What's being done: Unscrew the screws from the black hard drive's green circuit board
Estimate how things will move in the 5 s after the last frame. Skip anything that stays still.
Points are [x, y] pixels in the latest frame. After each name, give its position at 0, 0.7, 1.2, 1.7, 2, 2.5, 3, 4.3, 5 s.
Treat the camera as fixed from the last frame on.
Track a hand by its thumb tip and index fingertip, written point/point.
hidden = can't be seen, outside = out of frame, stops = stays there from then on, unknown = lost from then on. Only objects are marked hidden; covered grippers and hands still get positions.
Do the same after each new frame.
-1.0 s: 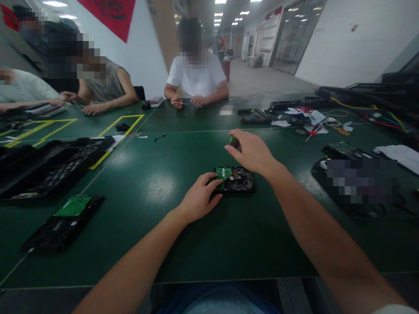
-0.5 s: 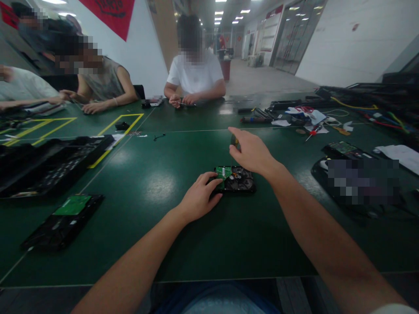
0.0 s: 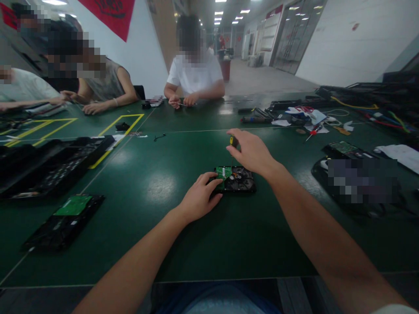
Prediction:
black hard drive with green circuit board: [234, 180] [234, 180] [234, 179] [234, 180] [234, 179] [234, 179] [233, 179] [226, 170] [223, 174]
yellow and black screwdriver: [233, 141] [234, 141] [234, 141] [240, 138] [246, 147] [307, 191] hidden [255, 163] [253, 163]
left hand: [220, 194]/[225, 180] [220, 194]/[225, 180] [220, 194]/[225, 180] [220, 194]/[225, 181] [222, 193]/[225, 182] [231, 193]/[233, 188] [253, 209]/[254, 189] [236, 184]/[227, 164] [224, 190]/[222, 167]
right hand: [230, 146]/[227, 134] [230, 144]/[228, 135] [229, 145]/[229, 134] [239, 138]/[234, 130] [247, 145]/[240, 140] [294, 167]/[301, 161] [318, 164]/[318, 166] [251, 163]/[251, 163] [251, 161]/[253, 161]

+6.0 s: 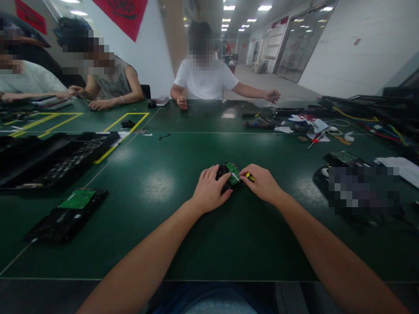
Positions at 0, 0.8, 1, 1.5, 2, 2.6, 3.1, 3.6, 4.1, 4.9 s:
yellow and black screwdriver: [249, 177] [254, 170] [255, 169] [271, 159] [267, 160] [261, 156] [267, 153] [261, 154] [258, 156] [256, 157]
right hand: [242, 175]/[241, 176] [251, 171]/[246, 165] [253, 171]/[246, 164] [262, 156]/[264, 146] [258, 160]/[265, 143] [255, 163]/[262, 142] [260, 159]/[272, 140] [253, 164]/[267, 142] [251, 165]/[264, 144] [248, 166]/[260, 143]

